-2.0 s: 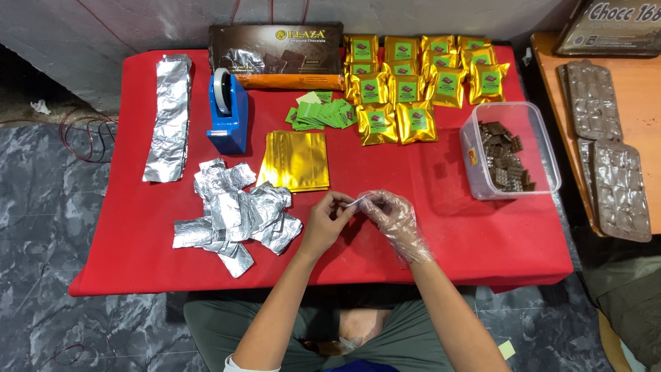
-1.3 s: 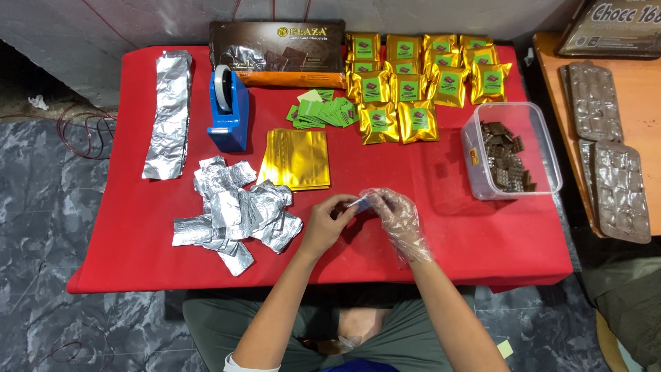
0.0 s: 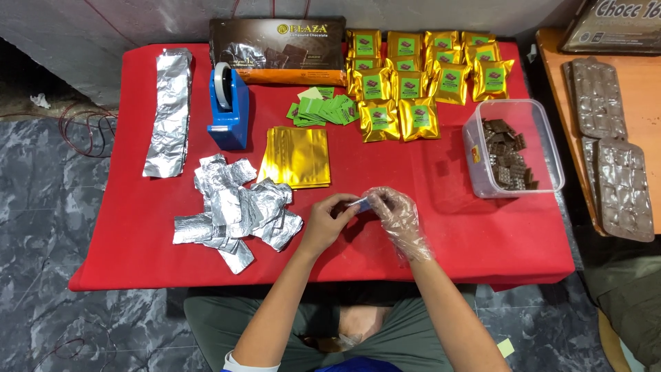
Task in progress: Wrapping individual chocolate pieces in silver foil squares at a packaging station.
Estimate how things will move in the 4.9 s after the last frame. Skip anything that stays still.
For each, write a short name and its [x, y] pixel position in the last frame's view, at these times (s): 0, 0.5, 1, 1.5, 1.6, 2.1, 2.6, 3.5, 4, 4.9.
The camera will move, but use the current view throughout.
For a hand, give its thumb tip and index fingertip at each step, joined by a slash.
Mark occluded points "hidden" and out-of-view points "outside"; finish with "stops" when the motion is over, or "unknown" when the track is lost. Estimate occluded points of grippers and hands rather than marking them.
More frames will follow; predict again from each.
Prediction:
right hand: [365, 192]/[364, 196] [351, 211]/[357, 192] [350, 209]/[357, 194] [360, 202]/[364, 196] [358, 203]/[364, 198] [358, 198]/[360, 197] [356, 201]/[360, 200] [360, 197]/[365, 205] [369, 192]/[369, 200] [372, 190]/[369, 190]

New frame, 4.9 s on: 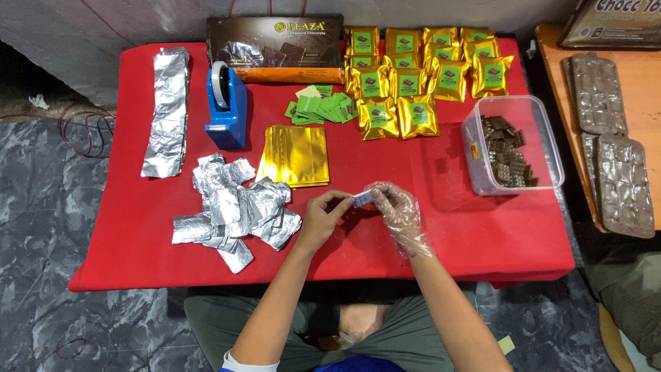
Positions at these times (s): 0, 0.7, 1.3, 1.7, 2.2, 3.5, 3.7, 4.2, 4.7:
right hand: [371, 188]/[368, 188] [370, 188]/[367, 187] [356, 199]/[362, 191] [355, 203]/[357, 193] [352, 203]/[354, 192] [358, 200]/[362, 192] [361, 197]/[362, 192] stops

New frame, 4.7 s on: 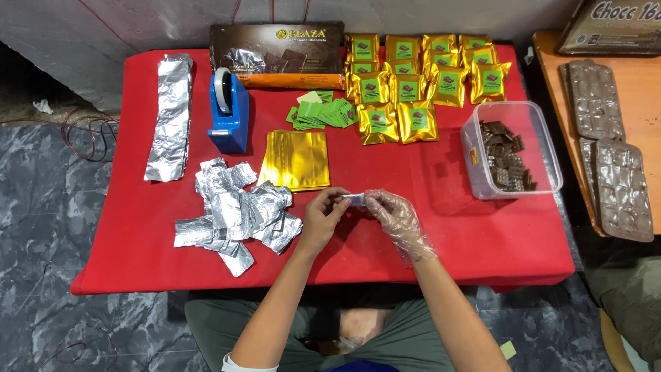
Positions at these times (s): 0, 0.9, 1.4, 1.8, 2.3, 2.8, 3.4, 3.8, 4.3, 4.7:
left hand: [351, 200]/[350, 193] [355, 205]/[354, 197] [357, 207]/[355, 198] [356, 207]/[354, 197] [354, 205]/[352, 197] [352, 204]/[348, 197] [357, 209]/[354, 200] [359, 209]/[356, 202] [359, 211]/[358, 204] [360, 213]/[360, 206]

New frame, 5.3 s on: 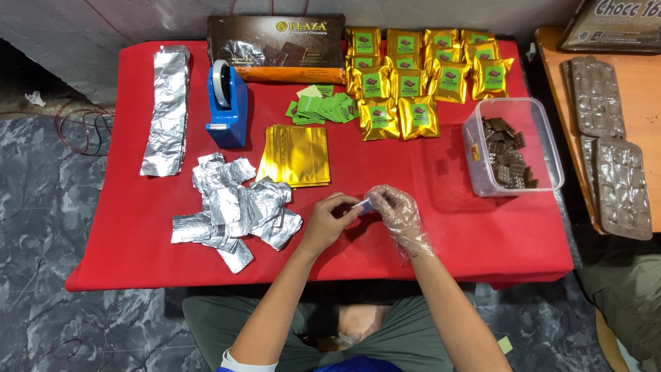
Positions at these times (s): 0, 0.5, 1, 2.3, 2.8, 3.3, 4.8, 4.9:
small foil-wrapped chocolate piece: [364, 205] [360, 201] [354, 196] [357, 160] [355, 161] [356, 158] stops
left hand: [361, 211]/[362, 203] [355, 207]/[357, 198] [355, 203]/[351, 193] [356, 167]/[354, 154] [356, 168]/[354, 156] [355, 164]/[357, 154] stops
right hand: [365, 191]/[365, 197] [363, 195]/[361, 192] [353, 204]/[354, 195] [358, 160]/[359, 149] [354, 160]/[356, 150] stops

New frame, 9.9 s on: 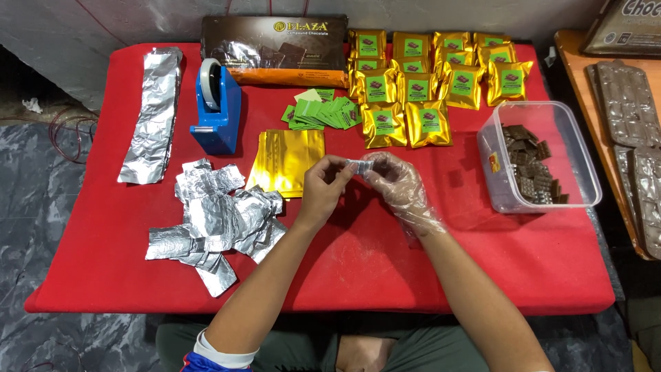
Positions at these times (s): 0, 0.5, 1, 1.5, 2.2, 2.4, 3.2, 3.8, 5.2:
right hand: [359, 172]/[364, 162] [363, 165]/[363, 163] [372, 161]/[373, 160] [378, 158]/[373, 159] [373, 162]/[369, 163] [376, 159]/[371, 158] [376, 159]/[370, 159] [380, 157]/[373, 159] [365, 164]/[369, 159]

